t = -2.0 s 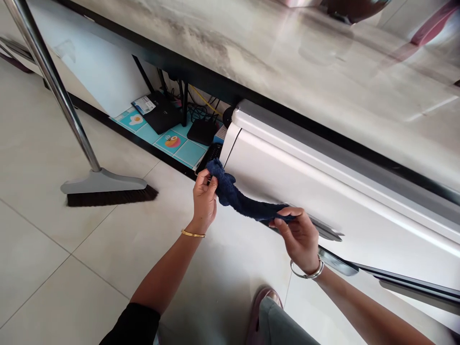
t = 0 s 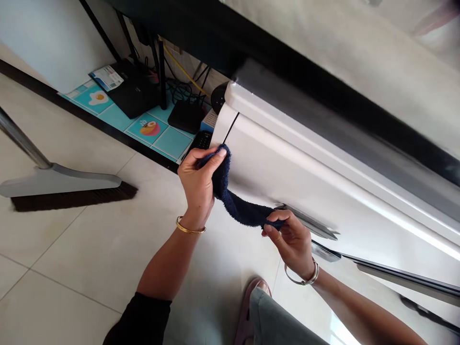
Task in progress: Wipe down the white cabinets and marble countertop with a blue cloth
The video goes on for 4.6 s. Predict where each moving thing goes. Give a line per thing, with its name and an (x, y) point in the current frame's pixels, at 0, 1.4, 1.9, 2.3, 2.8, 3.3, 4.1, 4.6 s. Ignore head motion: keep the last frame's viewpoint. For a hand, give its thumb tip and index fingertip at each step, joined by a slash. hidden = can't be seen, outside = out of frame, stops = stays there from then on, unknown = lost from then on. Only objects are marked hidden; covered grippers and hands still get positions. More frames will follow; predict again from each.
dark blue cloth: (237, 207) (242, 215) (239, 214) (240, 216) (238, 221) (235, 207) (235, 213) (232, 220)
left hand: (226, 155)/(215, 157) (228, 148)/(219, 156) (226, 151)/(217, 158) (228, 151)/(218, 160) (231, 160)/(222, 165) unknown
right hand: (265, 225)/(268, 223) (269, 240)/(272, 239) (267, 242)/(270, 242) (264, 243)/(266, 242) (262, 243)/(265, 242) (256, 243)/(259, 244) (256, 245)/(258, 246) (255, 247)/(258, 248)

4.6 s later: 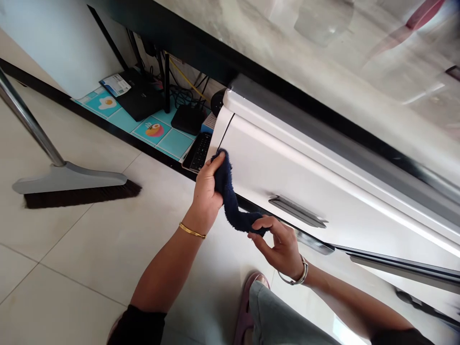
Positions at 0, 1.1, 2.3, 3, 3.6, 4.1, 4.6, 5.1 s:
dark blue cloth: (231, 206) (230, 206) (229, 199) (227, 208) (225, 206) (223, 203) (227, 192) (246, 173)
left hand: (227, 148)/(220, 155) (223, 156)/(215, 164) (223, 148)/(214, 158) (216, 171)/(208, 177) (214, 170)/(208, 175) (214, 171)/(210, 174) (216, 161)/(209, 165) (226, 134)/(214, 122)
right hand: (252, 231)/(254, 230) (252, 229)/(254, 228) (247, 228)/(249, 227) (245, 230)/(245, 227) (243, 228)/(242, 224) (238, 226)/(237, 222) (247, 220)/(246, 209) (244, 204)/(246, 185)

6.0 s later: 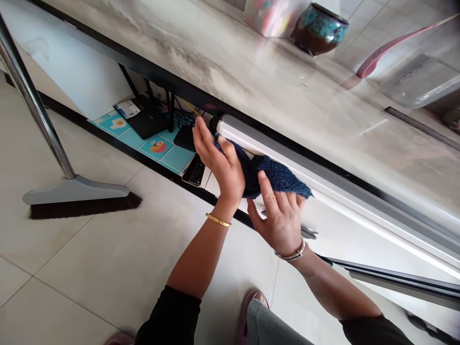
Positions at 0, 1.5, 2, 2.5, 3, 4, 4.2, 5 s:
dark blue cloth: (262, 175) (281, 187) (246, 162) (301, 195) (304, 220) (296, 233) (302, 235) (317, 269)
white drawer with metal handle: (309, 213) (309, 213) (309, 213) (309, 213) (309, 213) (306, 219) (320, 220) (339, 224)
left hand: (224, 137)/(206, 116) (255, 184)/(258, 163) (233, 167)/(227, 145) (290, 203)/(294, 184) (288, 216)/(304, 216) (275, 228)/(292, 226) (278, 233)/(299, 234) (288, 234)/(302, 236)
right hand: (252, 198)/(262, 170) (268, 205)/(273, 183) (233, 188)/(221, 166) (278, 214)/(277, 196) unknown

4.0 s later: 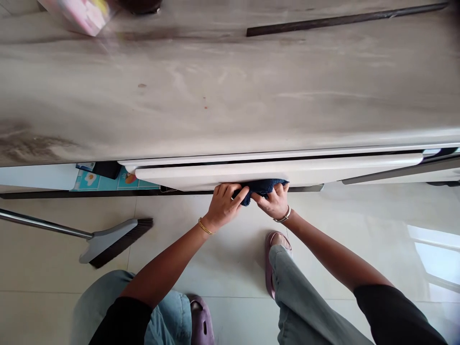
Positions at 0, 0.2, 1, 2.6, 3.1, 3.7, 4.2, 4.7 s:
dark blue cloth: (259, 189) (255, 192) (235, 230) (289, 170) (252, 173) (250, 173) (326, 170) (360, 169)
white drawer with metal handle: (259, 174) (260, 173) (260, 178) (254, 176) (251, 177) stops
left hand: (238, 195)/(248, 188) (232, 203)/(244, 197) (201, 221)/(210, 217) (240, 186)/(234, 190) unknown
right hand: (256, 190)/(249, 193) (259, 197)/(254, 201) (280, 225)/(279, 221) (290, 179)/(294, 163) (244, 182)/(227, 168) (252, 179)/(237, 170) (317, 177)/(326, 165) (359, 177)/(370, 165)

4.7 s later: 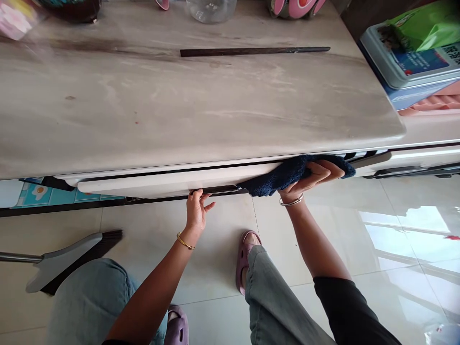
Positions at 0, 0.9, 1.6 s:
dark blue cloth: (293, 172) (206, 178) (303, 172)
white drawer with metal handle: (211, 179) (200, 185) (209, 180)
right hand: (291, 178)/(301, 168) (194, 187)/(178, 178) (300, 167)/(301, 160)

